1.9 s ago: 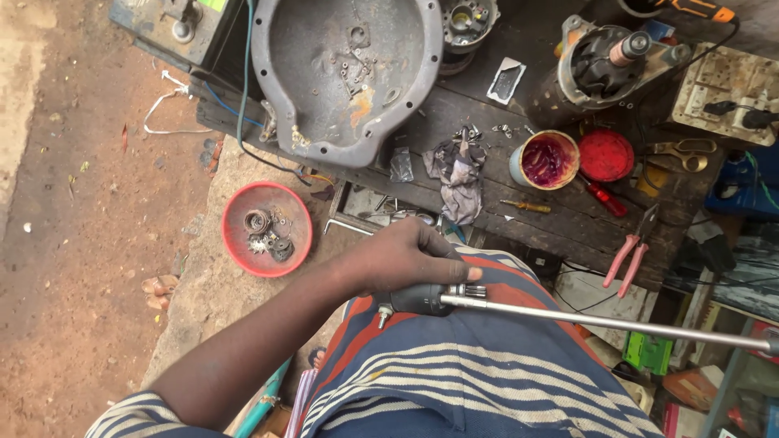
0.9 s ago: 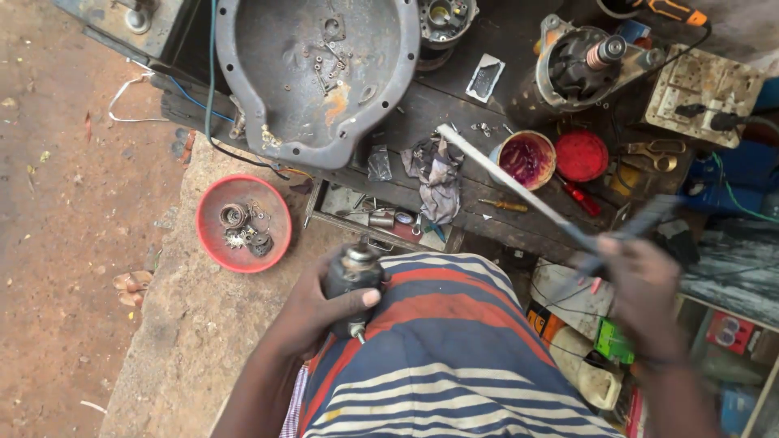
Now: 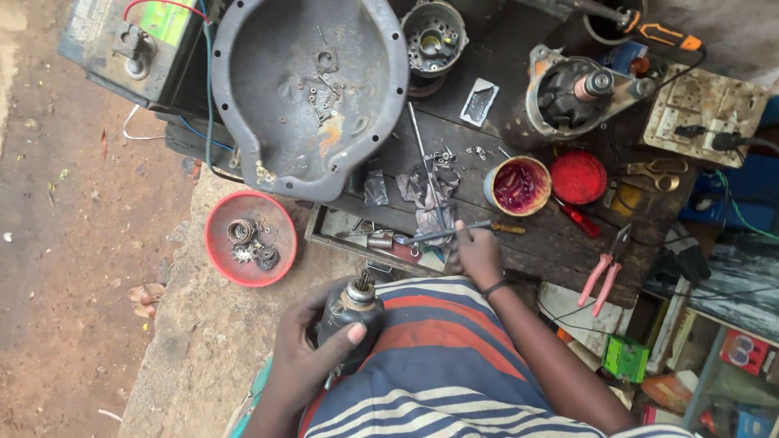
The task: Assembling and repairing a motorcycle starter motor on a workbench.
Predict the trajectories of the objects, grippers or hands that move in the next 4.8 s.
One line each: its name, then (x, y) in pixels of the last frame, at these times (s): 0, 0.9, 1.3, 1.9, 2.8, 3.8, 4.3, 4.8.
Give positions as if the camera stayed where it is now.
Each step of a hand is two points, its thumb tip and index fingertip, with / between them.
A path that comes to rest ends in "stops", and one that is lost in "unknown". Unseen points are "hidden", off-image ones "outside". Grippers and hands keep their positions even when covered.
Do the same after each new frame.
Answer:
black starter motor: (349, 322) (336, 306) (313, 327) (318, 391) (387, 420) (456, 433) (454, 428) (450, 417)
long metal bolt: hidden hidden hidden hidden (431, 413) (491, 424) hidden hidden
left hand: (359, 333)/(352, 287) (332, 312)/(347, 272) (282, 325)/(342, 281) (300, 423)/(352, 334) outside/(427, 372) (483, 436)/(493, 401) (482, 431)/(495, 399) (475, 410)/(489, 381)
right hand: (455, 226)/(454, 243) (421, 195)/(419, 180) (420, 194)/(411, 185) (402, 197)/(406, 188) (466, 377)/(479, 376) (503, 408)/(503, 410) (500, 400)/(504, 398) (489, 394)/(494, 389)

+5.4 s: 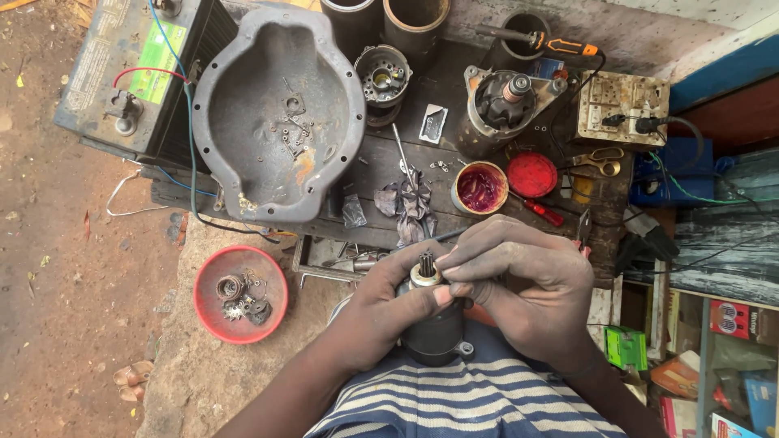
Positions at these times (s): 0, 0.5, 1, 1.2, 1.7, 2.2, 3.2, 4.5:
left hand: (446, 296)/(457, 282) (450, 292)/(462, 273) (444, 297)/(439, 252) (441, 297)/(437, 251) (442, 295)/(437, 255) (442, 292)/(443, 244) (440, 298)/(431, 261) (448, 306)/(434, 268)
right hand: (449, 286)/(456, 275) (453, 283)/(457, 271) (454, 281)/(454, 274) (458, 277)/(453, 274) (454, 276)/(457, 277) (455, 278)/(456, 277) (468, 299)/(463, 291) (462, 309)/(462, 295)

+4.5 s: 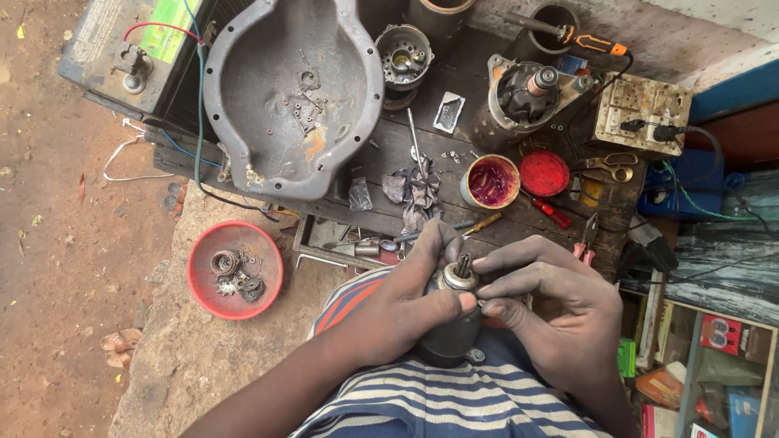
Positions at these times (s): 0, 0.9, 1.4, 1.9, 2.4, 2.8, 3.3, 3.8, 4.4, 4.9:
long metal bolt: hidden (480, 295) (482, 298) (484, 302) (486, 307) (492, 316) (491, 314) (493, 312) hidden hidden
left hand: (469, 300)/(455, 260) (464, 298)/(460, 251) (465, 299)/(461, 252) (469, 307)/(465, 253) (489, 343)/(476, 253) (491, 358)/(489, 264) (492, 354)/(490, 266) (489, 354)/(487, 269) (486, 345)/(476, 256) (489, 345)/(476, 260)
right hand: (482, 304)/(483, 290) (474, 329)/(491, 297) (479, 304)/(485, 290) (481, 293)/(494, 287) (493, 294)/(501, 282) (507, 290)/(511, 278) (506, 296)/(520, 286) (504, 285)/(510, 281) (499, 292)/(509, 284) (492, 291)/(502, 288)

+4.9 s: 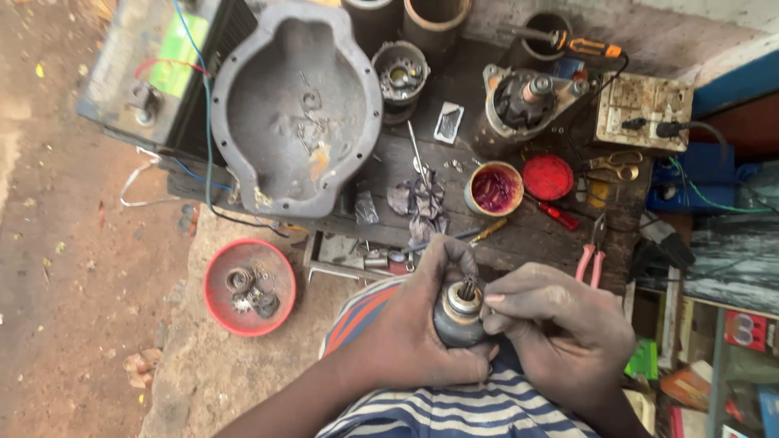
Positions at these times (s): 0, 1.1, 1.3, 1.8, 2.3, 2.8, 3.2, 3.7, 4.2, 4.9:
black starter motor: (461, 320) (460, 321) (459, 319) (457, 317) (454, 316) (449, 316) stops
left hand: (490, 359)/(473, 275) (489, 357)/(472, 274) (488, 355)/(474, 271) (485, 350)/(473, 269) (484, 341)/(470, 269) (483, 338)/(476, 286) (478, 339)/(472, 284) (478, 341)/(469, 289) (475, 337)/(466, 285) (474, 334)/(465, 283)
right hand: (490, 305)/(499, 302) (490, 306)/(496, 298) (488, 302)/(495, 295) (486, 295)/(490, 288) (483, 291)/(484, 285) (471, 289)/(475, 286) stops

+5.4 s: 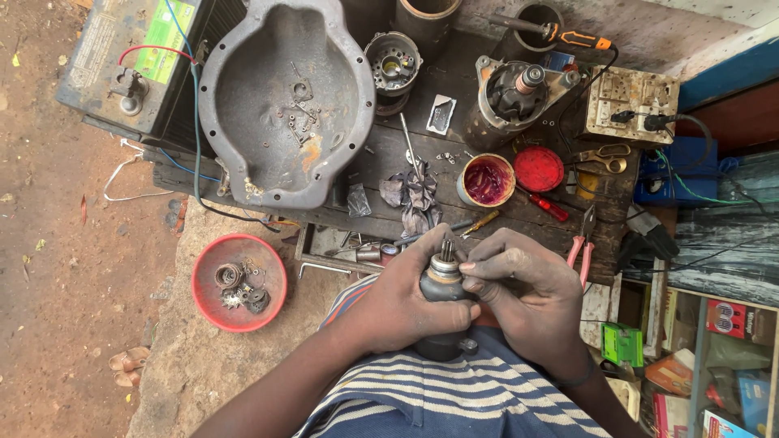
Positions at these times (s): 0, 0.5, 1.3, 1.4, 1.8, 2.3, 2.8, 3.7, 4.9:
black starter motor: (446, 296) (447, 297) (444, 307) (444, 308) (448, 304) (465, 318) (463, 316) (456, 310) (446, 300)
long metal bolt: hidden hidden (466, 297) (467, 298) (470, 296) (478, 306) (486, 315) hidden hidden
left hand: (473, 316)/(467, 257) (476, 318)/(469, 257) (472, 333)/(468, 268) (472, 332)/(468, 265) (473, 332)/(471, 259) (476, 363)/(496, 305) (472, 355)/(491, 321) (467, 353)/(482, 297) (468, 332)/(464, 258)
right hand: (463, 281)/(467, 273) (472, 295)/(470, 279) (482, 298)/(477, 291) (477, 299)/(474, 292) (488, 295)/(479, 267) (494, 347)/(450, 294) (494, 339)/(458, 284) (476, 330)/(455, 281) (467, 312)/(435, 261)

